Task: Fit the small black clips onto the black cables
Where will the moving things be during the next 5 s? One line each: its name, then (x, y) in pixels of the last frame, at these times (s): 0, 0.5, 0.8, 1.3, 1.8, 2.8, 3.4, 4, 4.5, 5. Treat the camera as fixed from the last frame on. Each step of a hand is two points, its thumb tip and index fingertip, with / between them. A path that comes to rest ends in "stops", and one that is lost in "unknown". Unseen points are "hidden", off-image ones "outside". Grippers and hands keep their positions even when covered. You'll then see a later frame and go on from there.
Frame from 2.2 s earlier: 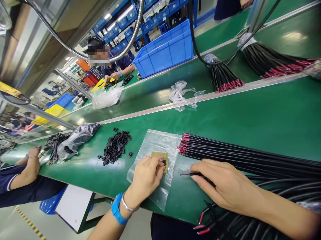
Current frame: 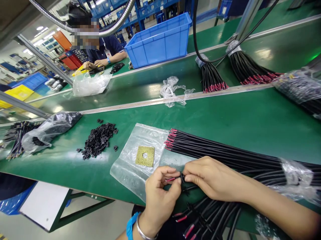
black cable with red wire ends: (185, 177) (193, 208) (194, 194) (194, 194) (194, 194) (194, 194) (194, 194) (194, 194) (194, 194) hidden
small black clip: (182, 178) (186, 211) (187, 196) (187, 196) (187, 196) (187, 196) (187, 196) (187, 196) (187, 196) hidden
black cable with red wire ends: hidden hidden (176, 165) (173, 165) (178, 165) (194, 169) (188, 171) (188, 172) (188, 174) (187, 197)
small black clip: hidden hidden hidden (109, 155) (140, 157) (166, 165) (177, 171) (181, 174) (181, 177) (181, 197)
left hand: (178, 179)/(175, 172) (188, 214)/(193, 202) (170, 203)/(173, 193) (116, 152)/(116, 149) (141, 158)/(144, 154) (165, 166)/(159, 159) (183, 179)/(175, 172) (192, 183)/(184, 176) (179, 179)/(177, 169) (160, 191)/(162, 181)
right hand: (188, 174)/(193, 183) (185, 162)/(180, 155) (181, 164)/(181, 155) (180, 163)/(182, 163) (183, 164)/(181, 165) (186, 168)/(184, 171) (187, 172)/(190, 176) (185, 174)/(194, 176) (185, 176)/(193, 178) (186, 183)/(174, 167)

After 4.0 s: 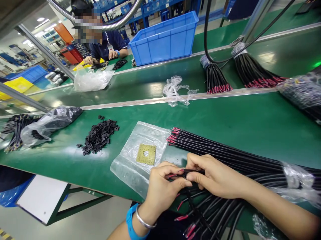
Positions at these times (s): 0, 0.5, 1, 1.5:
black cable with red wire ends: (192, 171) (192, 173) (190, 196) (190, 196)
small black clip: (184, 173) (184, 177) (184, 196) (184, 196)
left hand: (193, 183)/(186, 175) (180, 179)/(179, 169) (162, 189)/(164, 180) (111, 144)/(114, 141)
right hand: (187, 173)/(195, 176) (186, 176)/(195, 177) (186, 182)/(175, 166) (182, 170)/(174, 160)

